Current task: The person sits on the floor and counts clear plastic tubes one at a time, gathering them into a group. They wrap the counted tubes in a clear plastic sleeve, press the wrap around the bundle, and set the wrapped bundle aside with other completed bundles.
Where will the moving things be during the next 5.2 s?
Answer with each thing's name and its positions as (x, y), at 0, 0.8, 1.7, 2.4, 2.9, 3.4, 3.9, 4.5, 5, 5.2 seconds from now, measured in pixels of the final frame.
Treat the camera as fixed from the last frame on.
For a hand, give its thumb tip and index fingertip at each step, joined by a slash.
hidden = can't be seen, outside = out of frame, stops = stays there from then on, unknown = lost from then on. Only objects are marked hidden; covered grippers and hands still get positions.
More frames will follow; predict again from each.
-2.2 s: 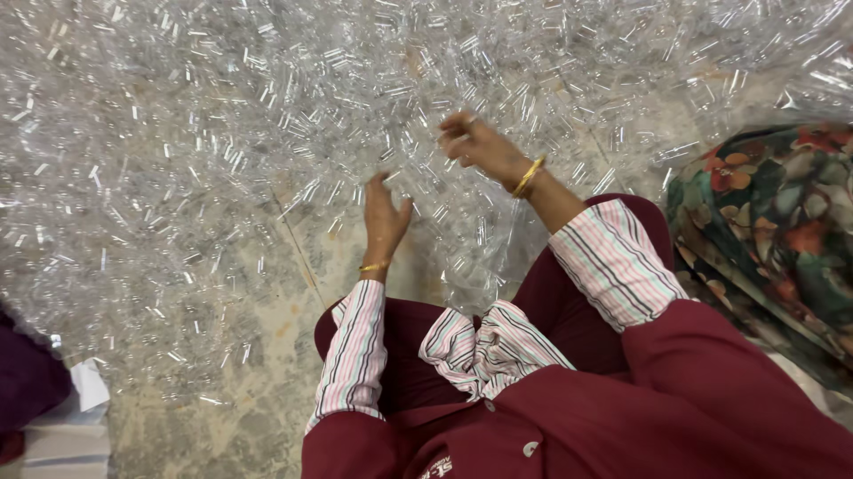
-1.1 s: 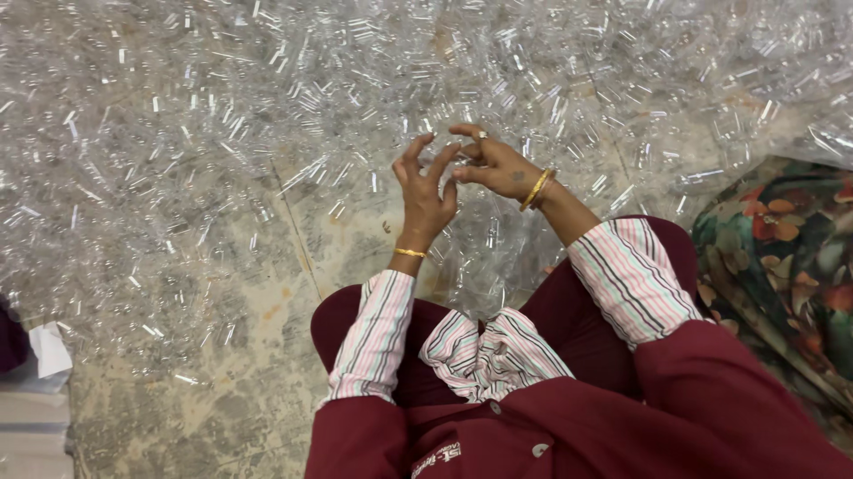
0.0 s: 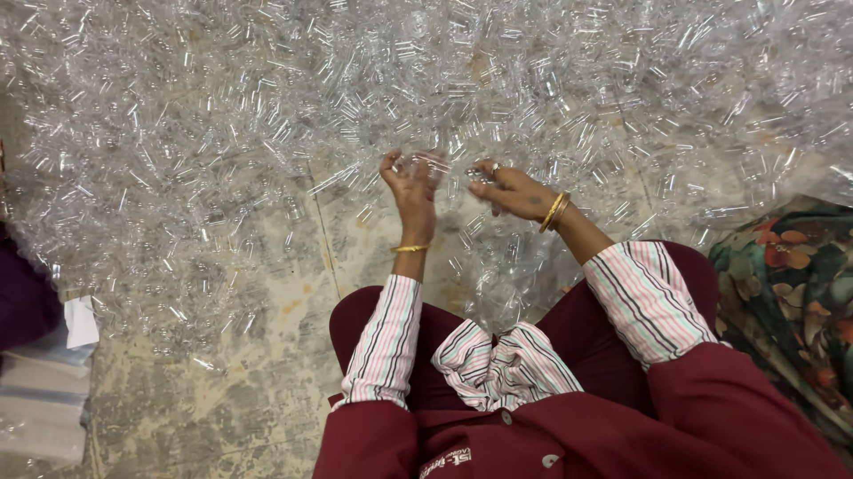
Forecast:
bunch of clear plastic tubes: (450, 170) (474, 178) (494, 164) (495, 175) (482, 163) (507, 158) (477, 157) (461, 172) (451, 173) (410, 182)
left hand: (420, 162)/(399, 150) (414, 176)/(389, 171) (468, 192)/(438, 150) (429, 205)/(418, 175) (466, 171)/(420, 136) (465, 197)/(469, 168) (413, 168)/(413, 146) (410, 184)/(397, 166) (359, 173)/(382, 146) (337, 183)/(356, 151)
right hand: (473, 186)/(474, 168) (511, 143)/(473, 164) (518, 130)/(492, 142) (504, 146)/(484, 162) (520, 133)/(482, 147) (540, 123)/(496, 135) (520, 131)/(496, 139) (508, 141)/(482, 159) (515, 141)/(473, 169) (474, 181)/(459, 213)

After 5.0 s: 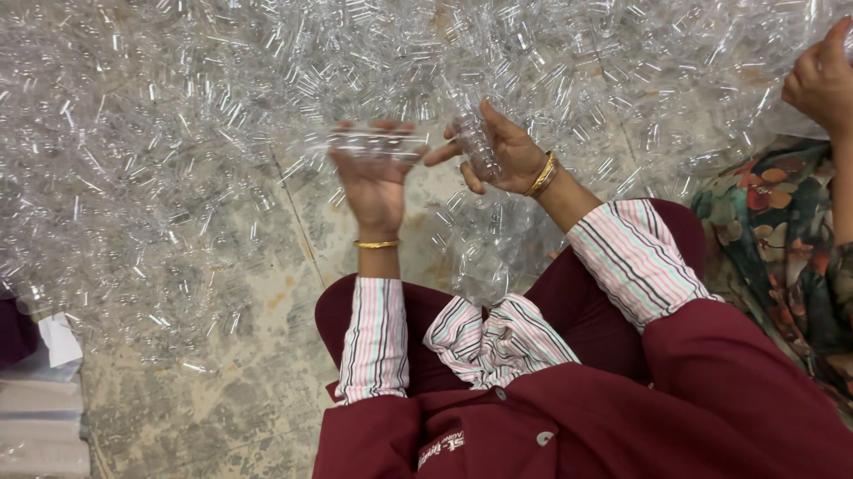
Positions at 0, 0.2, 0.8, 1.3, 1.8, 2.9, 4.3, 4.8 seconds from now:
clear plastic sleeve: (497, 245) (497, 245) (497, 245) (514, 203) (470, 246) (460, 323) (480, 305) (480, 305)
bunch of clear plastic tubes: (426, 142) (385, 159) (390, 240) (392, 277) (447, 273) (451, 348) (491, 280) (491, 280)
bunch of clear plastic tubes: hidden hidden hidden hidden hidden hidden (505, 124) (436, 157)
left hand: (329, 153)/(350, 121) (306, 166)/(322, 130) (373, 262)/(357, 225) (384, 294)/(360, 262) (430, 295)/(417, 276) (424, 365)/(419, 367) (388, 160)/(354, 133) (406, 153)/(421, 137)
right hand: (490, 102)/(449, 136) (452, 149)/(440, 184) (426, 203)/(425, 176) (509, 233)/(489, 228) (454, 309)/(396, 292) (476, 192)/(437, 181) (484, 132)/(501, 108) (447, 173)/(454, 153)

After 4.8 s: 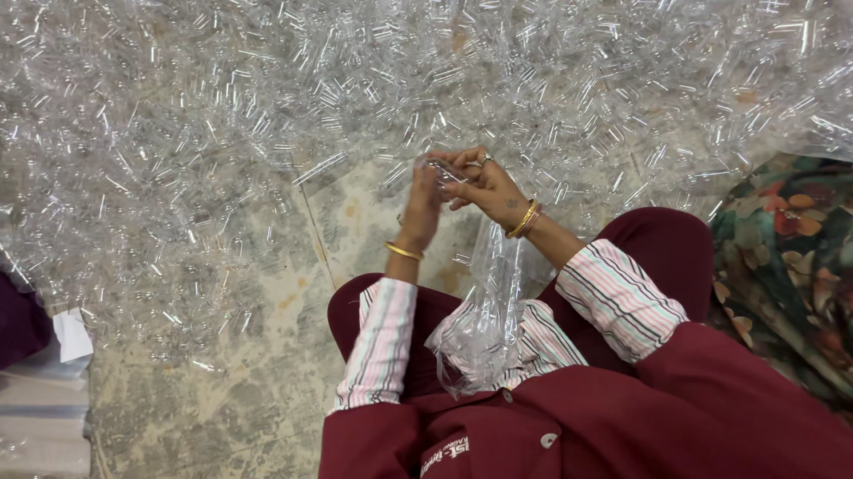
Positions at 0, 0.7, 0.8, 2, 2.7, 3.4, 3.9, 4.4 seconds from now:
bunch of clear plastic tubes: (446, 170) (469, 162) (470, 159) (467, 169) (462, 167) (456, 156) (467, 154) (453, 151)
left hand: (417, 166)/(432, 151) (426, 195)/(418, 171) (433, 179)/(413, 155) (380, 176)/(382, 149) (357, 163)/(331, 136) (389, 149)/(395, 122) (458, 179)/(443, 152) (396, 165)/(374, 135)
right hand: (456, 186)/(464, 167) (466, 165)/(463, 154) (461, 164)/(464, 157) (461, 171)/(457, 167) (455, 169)/(451, 167) (500, 136)/(464, 144) (509, 131)/(464, 137) (500, 130)/(462, 139)

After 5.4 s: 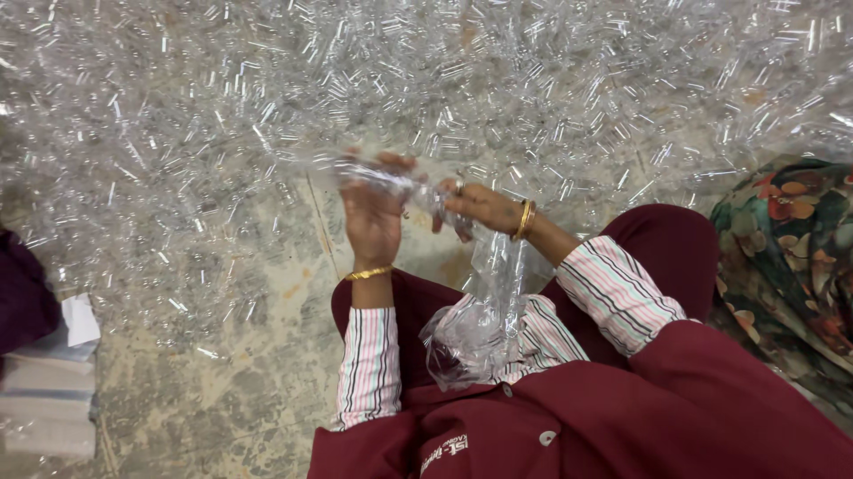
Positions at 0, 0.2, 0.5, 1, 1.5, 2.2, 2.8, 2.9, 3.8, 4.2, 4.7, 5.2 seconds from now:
clear plastic sleeve: (485, 309) (485, 309) (485, 309) (485, 309) (497, 282) (449, 303) (457, 309) (451, 310) (460, 295) stops
bunch of clear plastic tubes: (500, 286) (500, 286) (500, 286) (500, 286) (503, 265) (474, 288) (502, 303) (500, 301) (504, 284) stops
bunch of clear plastic tubes: (397, 184) (389, 205) (395, 234) (366, 278) (382, 341) (437, 289) (470, 293) (472, 291) (478, 280) stops
bunch of clear plastic tubes: hidden hidden hidden hidden hidden hidden hidden hidden hidden hidden (526, 133) (487, 150)
left hand: (350, 184)/(355, 149) (338, 215)/(311, 173) (365, 262)/(351, 231) (365, 300)/(337, 268) (353, 363)/(338, 326) (419, 331)/(391, 296) (437, 332)/(427, 305) (428, 356)/(424, 322) (302, 220)/(267, 204) (421, 167)/(409, 145) (453, 179)/(459, 168) (468, 202)/(475, 175)
right hand: (449, 202)/(436, 206) (448, 224)/(438, 212) (452, 219)/(442, 187) (487, 313)/(461, 304) (538, 262)/(519, 258) (429, 389)/(372, 343) (395, 392)/(329, 355) (409, 395)/(343, 383) (523, 167)/(563, 88) (514, 137)/(528, 85) (503, 161)/(505, 119) (478, 178)/(470, 137)

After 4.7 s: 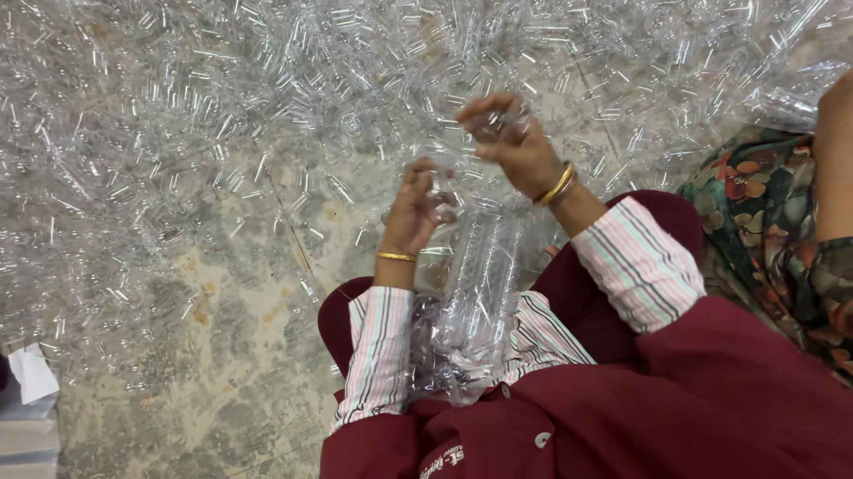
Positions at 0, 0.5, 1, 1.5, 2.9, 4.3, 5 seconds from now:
bunch of clear plastic tubes: (496, 125) (458, 145) (424, 171) (423, 171) (450, 142) (456, 144) (461, 136)
left hand: (426, 176)/(431, 165) (444, 199)/(448, 171) (408, 179)/(389, 166) (398, 184)/(376, 147) (398, 173)/(378, 152) (347, 134)/(333, 123) (442, 192)/(437, 164)
right hand: (475, 155)/(474, 113) (452, 174)/(439, 134) (436, 203)/(424, 153) (440, 196)/(441, 162) (440, 154)/(439, 146) (468, 112)/(437, 131) (482, 101)/(445, 118)

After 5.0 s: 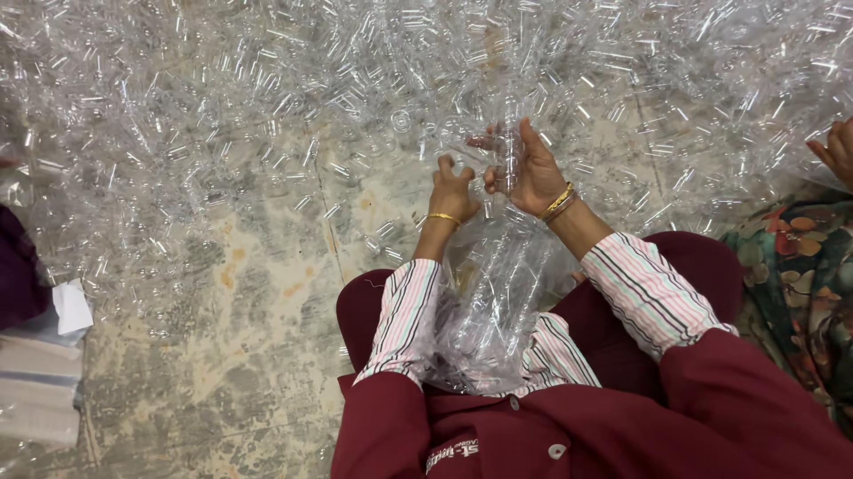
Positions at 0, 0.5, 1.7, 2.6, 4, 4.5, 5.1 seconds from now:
clear plastic sleeve: (489, 306) (489, 306) (489, 306) (489, 306) (484, 296) (483, 282) (455, 303)
bunch of clear plastic tubes: (504, 149) (463, 149) (503, 150) (459, 161) (383, 272) (443, 284) (453, 283)
left hand: (475, 202)/(475, 174) (411, 152)/(391, 128) (434, 169)/(411, 141) (413, 165)/(375, 130) (382, 314)/(360, 274) (403, 347)/(380, 312) (313, 323)/(297, 316)
right hand: (531, 119)/(491, 129) (510, 129)/(473, 144) (532, 120)/(486, 131) (508, 134)/(472, 154) (437, 342)/(412, 333) (437, 367)/(376, 341) (480, 267)/(452, 245)

